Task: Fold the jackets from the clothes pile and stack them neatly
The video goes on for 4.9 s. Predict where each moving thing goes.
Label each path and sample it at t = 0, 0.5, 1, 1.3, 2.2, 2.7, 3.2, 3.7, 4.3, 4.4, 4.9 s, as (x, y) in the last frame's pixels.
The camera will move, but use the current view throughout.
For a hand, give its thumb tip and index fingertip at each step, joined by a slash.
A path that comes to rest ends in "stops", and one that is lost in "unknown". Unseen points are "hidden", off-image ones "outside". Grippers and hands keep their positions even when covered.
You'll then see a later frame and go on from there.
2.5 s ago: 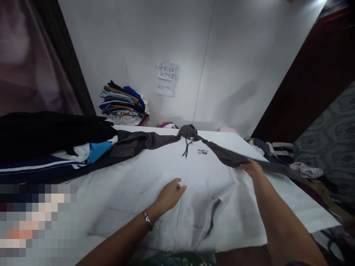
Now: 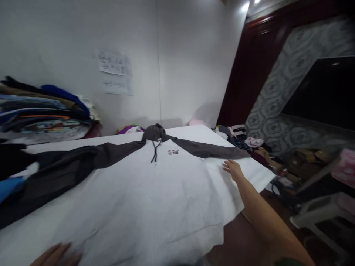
light grey hooded jacket with dark sleeves: (153, 192) (154, 185) (156, 186) (158, 189) (156, 191) (146, 194) (148, 193) (154, 194) (154, 194) (154, 194) (156, 200)
right hand: (224, 162)/(226, 159) (230, 149)/(228, 151) (215, 133)/(216, 130) (176, 193)/(169, 178) (198, 194)/(196, 174) (149, 220)/(144, 211) (159, 195)/(159, 183) (171, 173)/(172, 168) (169, 198)/(171, 178) (168, 197)/(169, 179) (174, 209)/(174, 194)

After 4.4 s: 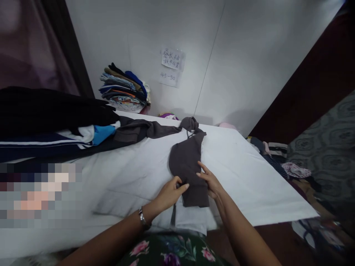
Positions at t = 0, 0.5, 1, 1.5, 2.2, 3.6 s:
light grey hooded jacket with dark sleeves: (177, 171) (174, 178) (174, 175) (173, 163) (173, 165) (176, 169)
left hand: (188, 185)/(183, 187) (182, 194)/(173, 184) (190, 197)/(186, 181) (184, 193)/(185, 179) (184, 195)/(186, 180) (122, 138)/(117, 138)
right hand: (197, 174)/(197, 162) (196, 186)/(196, 176) (197, 172)/(196, 166) (187, 141)/(193, 136) (200, 140)/(204, 139) (184, 167)/(185, 159)

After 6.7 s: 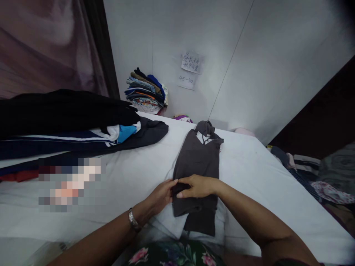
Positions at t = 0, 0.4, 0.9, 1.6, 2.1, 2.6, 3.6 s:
light grey hooded jacket with dark sleeves: (197, 176) (197, 177) (196, 174) (193, 172) (194, 174) (196, 173) (183, 176)
left hand: (179, 179)/(183, 181) (181, 187)/(182, 174) (183, 185)/(182, 171) (173, 187)/(174, 189) (170, 182)/(164, 170) (181, 178)/(182, 175) (153, 188)/(154, 174)
right hand: (178, 197)/(176, 187) (186, 172)/(184, 175) (201, 143)/(201, 143) (189, 139)/(192, 133) (205, 147)/(206, 143) (213, 171)/(222, 164) (197, 214)/(200, 192)

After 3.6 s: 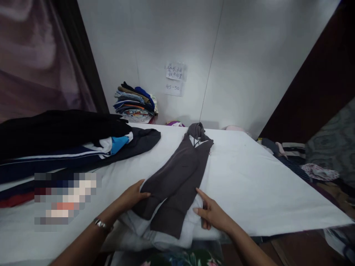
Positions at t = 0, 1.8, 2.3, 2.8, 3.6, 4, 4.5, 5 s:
light grey hooded jacket with dark sleeves: (179, 176) (174, 175) (182, 171) (184, 173) (183, 177) (186, 177) (186, 177) (185, 180)
right hand: (195, 208)/(198, 189) (229, 142)/(231, 142) (248, 152)/(247, 157) (251, 155)/(255, 156) (235, 175)/(228, 165) (241, 178)/(232, 170) (219, 183)/(213, 174) (218, 186)/(212, 176)

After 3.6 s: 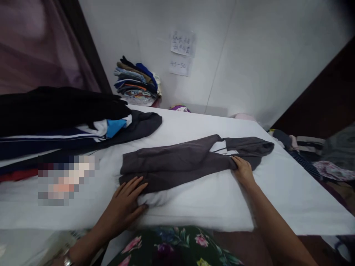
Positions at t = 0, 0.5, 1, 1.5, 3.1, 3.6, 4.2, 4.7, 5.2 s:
light grey hooded jacket with dark sleeves: (180, 166) (183, 166) (183, 167) (181, 170) (178, 164) (179, 163) (172, 165) (175, 166) (179, 166)
left hand: (143, 203)/(148, 184) (130, 208)/(146, 195) (120, 190)/(114, 182) (118, 182)/(107, 178) unknown
right hand: (236, 168)/(230, 157) (243, 171)/(234, 162) (218, 175)/(212, 165) (216, 177)/(211, 167) (265, 148)/(264, 149) (257, 137)/(257, 137) (235, 156)/(232, 153) (231, 163)/(230, 156) (240, 167)/(237, 163)

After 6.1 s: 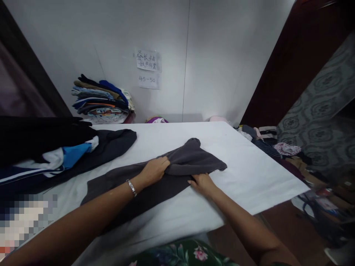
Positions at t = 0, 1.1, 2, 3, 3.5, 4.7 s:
light grey hooded jacket with dark sleeves: (158, 181) (155, 180) (155, 180) (160, 185) (170, 177) (174, 178)
left hand: (162, 169)/(169, 167) (174, 166)/(177, 157) (169, 166)/(170, 158) (103, 184)/(84, 184) (125, 166)/(117, 159) (125, 180)/(128, 173)
right hand: (188, 182)/(186, 173) (180, 172)/(179, 160) (209, 155)/(210, 154) (204, 154)/(206, 155) (219, 161)/(221, 162) (180, 177)/(176, 166)

